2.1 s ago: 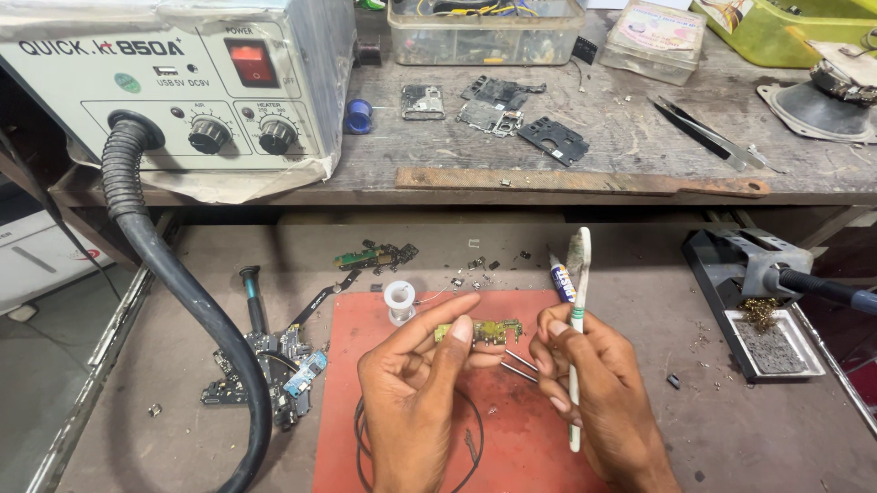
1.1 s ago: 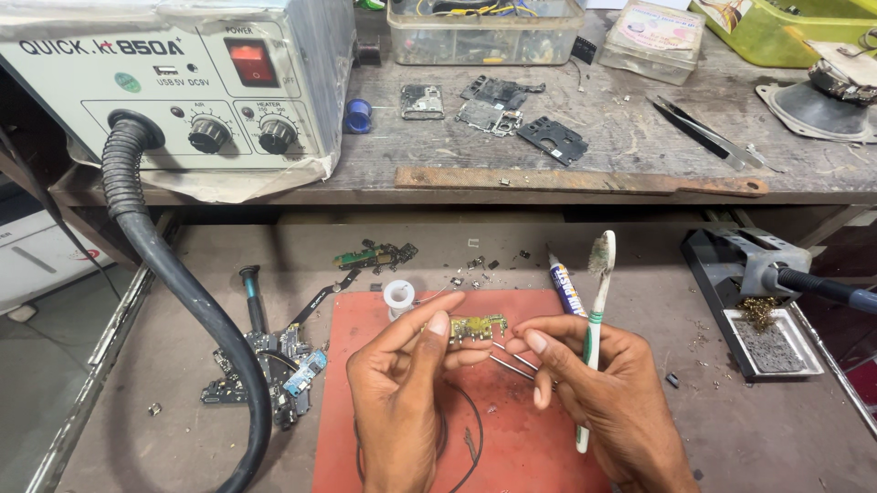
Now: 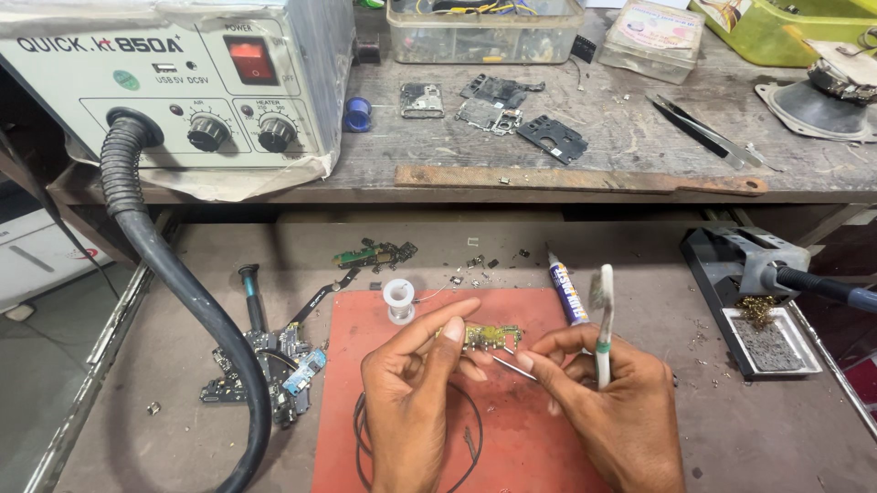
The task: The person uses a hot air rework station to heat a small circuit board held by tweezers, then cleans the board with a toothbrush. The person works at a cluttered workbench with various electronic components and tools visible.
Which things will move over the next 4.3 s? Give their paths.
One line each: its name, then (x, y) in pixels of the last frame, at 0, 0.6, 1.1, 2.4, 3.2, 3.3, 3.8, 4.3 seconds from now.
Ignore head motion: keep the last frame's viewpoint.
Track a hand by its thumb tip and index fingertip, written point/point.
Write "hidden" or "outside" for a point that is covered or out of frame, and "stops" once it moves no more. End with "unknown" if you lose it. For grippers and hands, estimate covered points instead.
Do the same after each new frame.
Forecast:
small yellow-green circuit board: (484, 337) (488, 338) (494, 338) (489, 350) (471, 344) (469, 343) (454, 339) (458, 336)
white and green toothbrush: (603, 353) (596, 353) (600, 355) (597, 362) (541, 388) (537, 390) (524, 387) (537, 382)
left hand: (460, 328)/(475, 303) (465, 330)/(479, 305) (461, 331)/(471, 298) (468, 373)/(464, 335) (457, 368)/(451, 334) (456, 369)/(450, 333) (445, 365)/(438, 334) (443, 364)/(437, 332)
right hand: (527, 364)/(538, 366) (529, 353)/(519, 322) (526, 360)/(518, 323) (527, 368)/(523, 331) (540, 382)/(522, 385) (530, 384)/(516, 381) (516, 382)/(509, 373) (524, 375)/(515, 373)

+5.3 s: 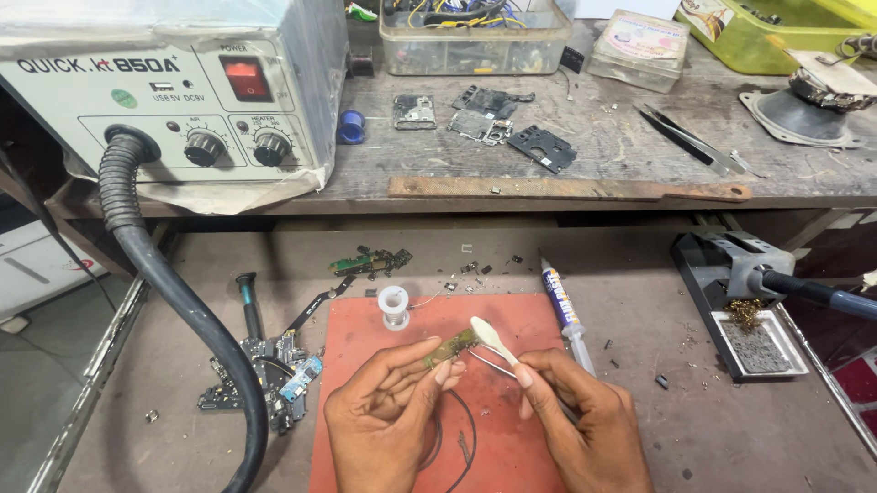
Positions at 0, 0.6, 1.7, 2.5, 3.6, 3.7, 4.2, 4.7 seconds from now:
small yellow-green circuit board: (455, 345) (457, 343) (452, 343) (453, 344) (452, 354) (452, 356) (457, 374) (466, 429)
white and green toothbrush: (537, 379) (527, 382) (527, 388) (532, 384) (533, 396) (533, 398) (542, 419) (555, 479)
left hand: (440, 371)/(436, 341) (441, 372)/(435, 342) (437, 375)/(431, 344) (437, 374)/(431, 347) (445, 386)/(433, 353) (445, 387)/(434, 356) (447, 407)/(436, 372) (455, 466)/(444, 427)
right hand: (525, 373)/(517, 368) (519, 375)/(511, 364) (513, 382)/(514, 369) (521, 377)/(519, 362) (518, 386)/(518, 371) (518, 387)/(518, 372) (526, 407)/(524, 392) (540, 470)/(540, 450)

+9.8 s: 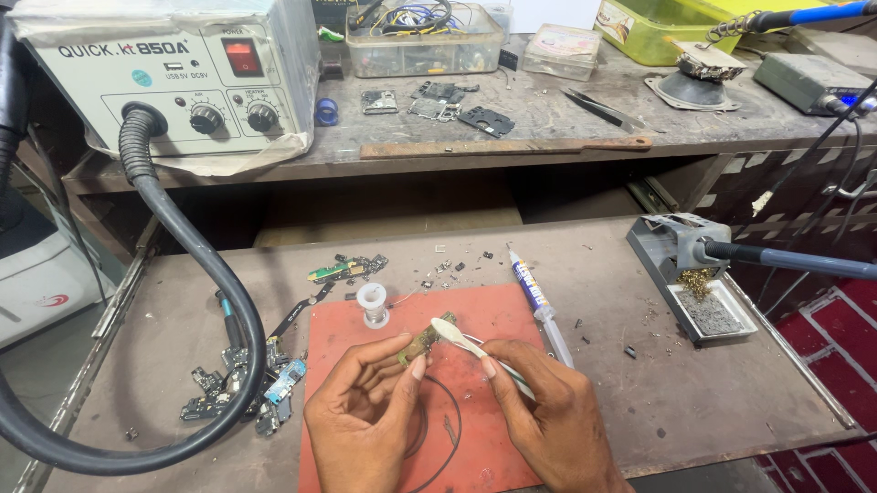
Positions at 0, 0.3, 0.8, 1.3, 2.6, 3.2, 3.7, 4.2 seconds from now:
small yellow-green circuit board: (425, 338) (424, 339) (424, 339) (424, 338) (431, 333) (450, 317) (454, 308) (456, 299)
white and green toothbrush: (500, 367) (499, 367) (499, 367) (495, 369) (510, 352) (547, 315) (547, 310) (549, 303)
left hand: (417, 369)/(407, 339) (417, 369)/(406, 339) (416, 370)/(406, 338) (415, 366)/(405, 338) (422, 362)/(412, 332) (433, 346)/(428, 310) (430, 330)/(432, 292) (420, 320)/(433, 283)
right hand: (491, 367)/(490, 349) (491, 366)/(489, 349) (492, 367)/(489, 349) (489, 369)/(487, 351) (500, 351)/(502, 335) (500, 322)/(490, 309) (490, 315)/(477, 297) (499, 299)/(483, 291)

